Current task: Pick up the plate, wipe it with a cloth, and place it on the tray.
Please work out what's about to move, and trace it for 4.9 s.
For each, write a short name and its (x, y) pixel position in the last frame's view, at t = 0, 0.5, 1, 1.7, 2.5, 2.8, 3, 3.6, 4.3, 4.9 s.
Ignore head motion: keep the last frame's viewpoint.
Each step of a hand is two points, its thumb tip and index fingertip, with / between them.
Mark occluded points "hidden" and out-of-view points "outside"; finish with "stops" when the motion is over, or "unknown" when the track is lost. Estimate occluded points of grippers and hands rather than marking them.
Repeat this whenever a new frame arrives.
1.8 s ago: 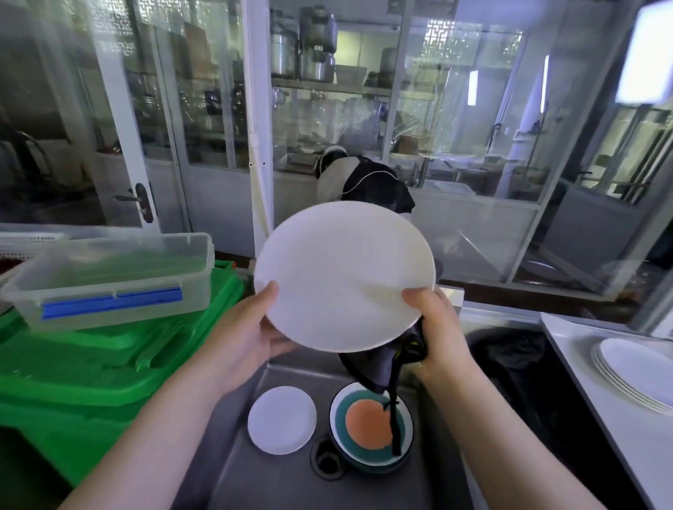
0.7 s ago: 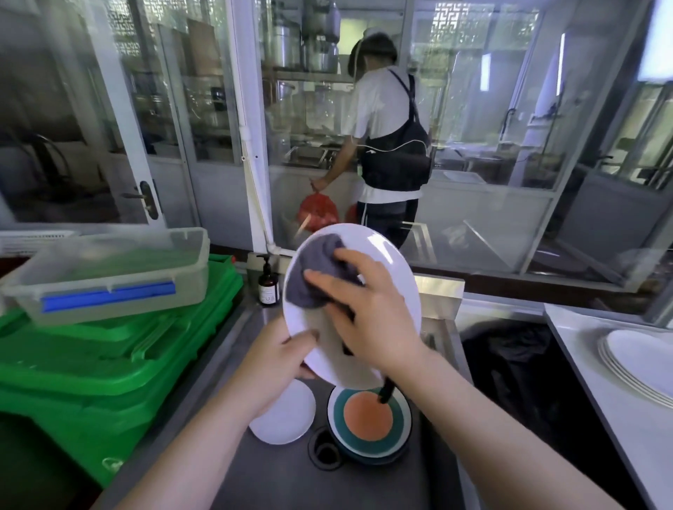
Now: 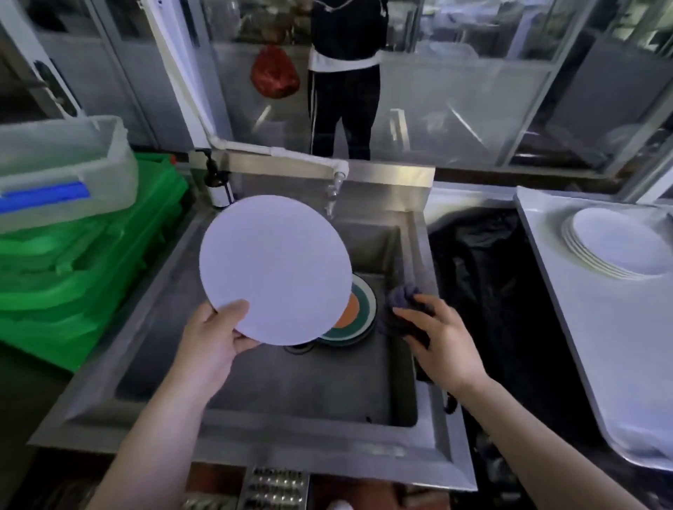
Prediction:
white plate: (276, 269) (320, 324) (389, 350) (598, 292) (630, 245) (622, 245) (620, 246) (608, 248) (615, 238) (615, 238)
dark grey cloth: (405, 311) (423, 425) (432, 432) stops
left hand: (248, 302)/(256, 280) (296, 347)/(307, 329) (349, 357)/(362, 343) (551, 274)/(560, 262) (568, 280)/(570, 248) (564, 295)/(559, 261) (565, 304)/(558, 267) (560, 313)/(557, 271) (532, 316)/(529, 282) (288, 394)/(293, 354)
right hand: (411, 342)/(397, 312) (426, 458)/(420, 424) (449, 380)/(438, 374) outside/(672, 312) outside (667, 270)/(669, 256) (669, 271)/(667, 263) (660, 273)/(658, 276) (608, 299)/(594, 289) (379, 373)/(370, 351)

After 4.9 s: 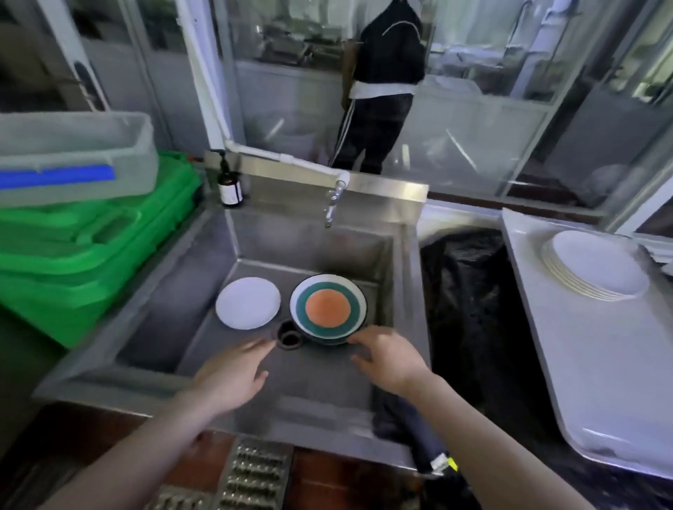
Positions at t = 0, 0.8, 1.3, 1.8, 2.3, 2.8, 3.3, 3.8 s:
white plate: (248, 303) (248, 303) (248, 303) (249, 304) (248, 305) (249, 313) (208, 281) (182, 274)
left hand: (269, 365)/(277, 332) (159, 353)/(166, 345) (184, 356)/(191, 346) (181, 361)/(188, 350) (181, 362)/(187, 352) (180, 356)/(185, 349) (152, 298)/(155, 297) (112, 271)/(111, 266)
right hand: (353, 352)/(347, 334) (257, 344)/(253, 345) (256, 333)/(256, 330) (253, 320)/(259, 326) (258, 322)/(262, 324) (265, 332)/(265, 330) (240, 294)/(235, 290) (219, 289)/(207, 272)

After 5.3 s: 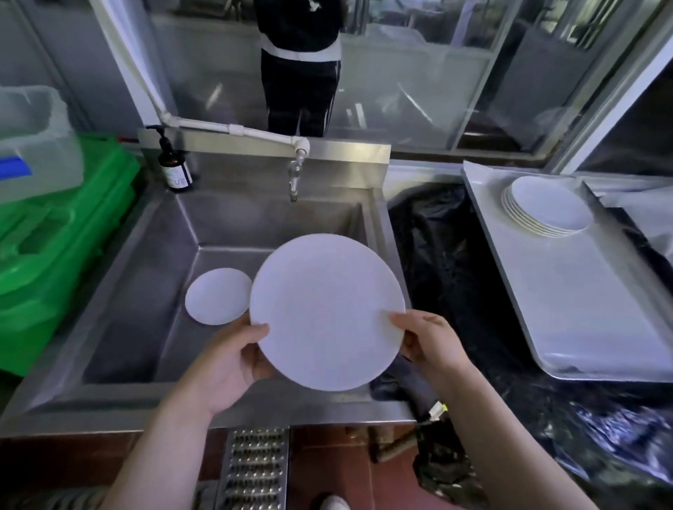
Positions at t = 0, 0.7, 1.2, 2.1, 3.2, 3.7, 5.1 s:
white plate: (327, 311) (311, 319) (263, 237) (94, 112) (162, 152) (170, 146) (143, 68)
dark grey cloth: (400, 384) (394, 366) (352, 237) (218, 134) (113, 173) (93, 145) (19, 51)
left hand: (268, 327)/(287, 308) (281, 369)/(289, 332) (230, 322)/(241, 278) (110, 219)/(68, 154) (165, 252)/(165, 187) (168, 247)/(169, 181) (118, 179)/(104, 90)
right hand: (388, 318)/(390, 327) (406, 380)/(392, 348) (353, 268)/(358, 225) (248, 173)/(202, 116) (152, 212)/(96, 157) (138, 183)/(77, 121) (83, 92)/(12, 45)

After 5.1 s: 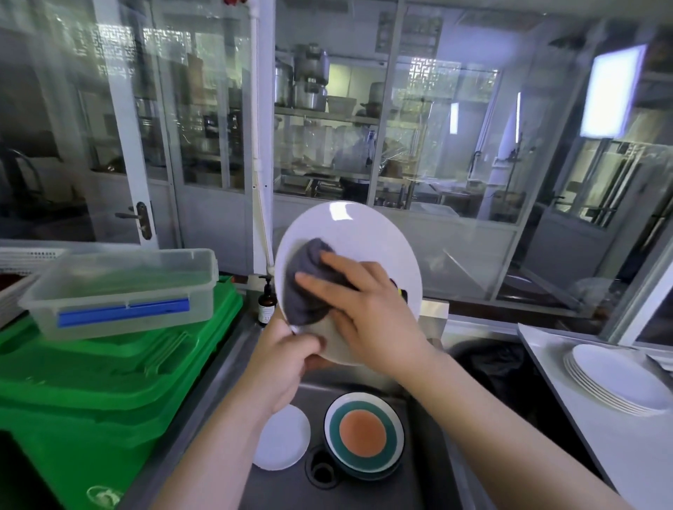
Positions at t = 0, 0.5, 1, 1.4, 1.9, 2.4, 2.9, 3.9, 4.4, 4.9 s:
white plate: (348, 282) (337, 278) (318, 269) (364, 245) (367, 281) (356, 260) (317, 225) (355, 284) (345, 297) (341, 292)
dark grey cloth: (310, 282) (317, 297) (354, 318) (406, 280) (427, 319) (437, 295) (315, 286) (329, 263) (397, 259) (372, 263)
left hand: (325, 346)/(330, 295) (314, 349)/(322, 289) (274, 294)/(275, 275) (317, 263)/(328, 255) (301, 299)/(331, 274) (293, 265)/(308, 254) (295, 259)/(298, 239) (329, 318)/(336, 299) (319, 324)/(323, 305) (311, 318)/(317, 298)
right hand: (336, 303)/(303, 277) (336, 319)/(305, 298) (383, 333)/(345, 311) (418, 263)/(434, 232) (422, 265)/(410, 266) (435, 247)/(418, 244) (321, 316)/(313, 267) (347, 301)/(315, 257) (396, 284)/(392, 247) (384, 291)/(367, 254)

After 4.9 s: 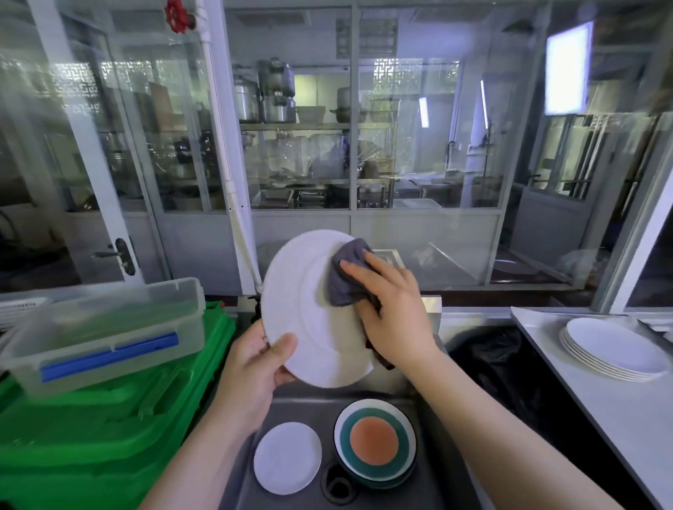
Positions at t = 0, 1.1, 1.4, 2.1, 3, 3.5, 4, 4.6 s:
white plate: (321, 308) (318, 336) (310, 304) (315, 288) (408, 338) (456, 375) (443, 411) (472, 431)
dark grey cloth: (349, 273) (417, 334) (397, 299) (351, 324) (416, 404) (476, 447) (501, 417) (423, 382)
left hand: (294, 339)/(298, 318) (261, 315)/(281, 306) (261, 305)/(274, 291) (312, 321)/(314, 326) (409, 402)/(399, 358) (409, 407)/(412, 392) (433, 470)/(434, 424) (451, 491)/(466, 438)
right hand: (365, 300)/(343, 265) (379, 298)/(374, 305) (390, 274)/(389, 250) (347, 299)/(355, 266) (446, 347)/(429, 321) (512, 387)/(490, 364) (513, 408)/(524, 373) (453, 410)/(444, 374)

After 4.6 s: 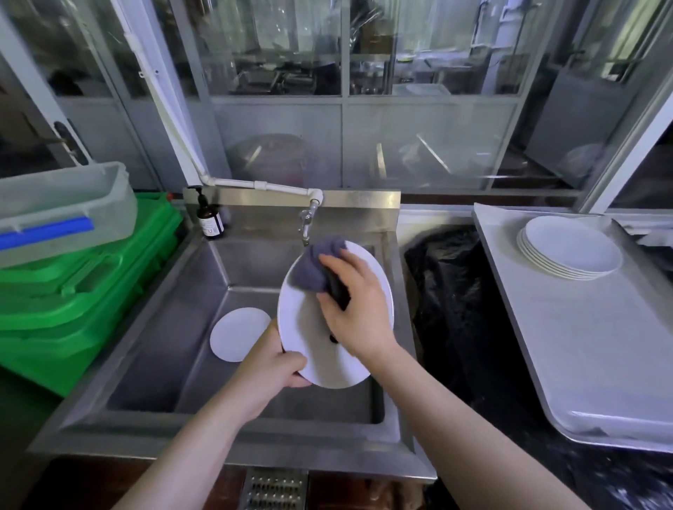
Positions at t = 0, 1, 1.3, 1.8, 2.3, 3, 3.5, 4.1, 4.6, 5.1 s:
white plate: (335, 313) (272, 343) (293, 342) (322, 330) (481, 299) (584, 245) (573, 241) stops
dark grey cloth: (321, 269) (381, 421) (385, 439) stops
left hand: (301, 364)/(324, 319) (244, 391)/(245, 349) (256, 378)/(262, 346) (279, 358)/(292, 335) (398, 303)/(403, 277) (495, 281)/(502, 265) (500, 290)/(503, 266) (508, 318)/(504, 279) (507, 315)/(503, 280) (415, 330)/(414, 306)
right hand: (324, 294)/(321, 259) (370, 435)/(369, 400) (351, 359)/(345, 351) (359, 371)/(370, 345) (519, 344)/(533, 324) (615, 272)/(624, 264) (600, 263)/(612, 258) (605, 272)/(600, 271) (572, 283)/(563, 288) (484, 297)/(471, 288)

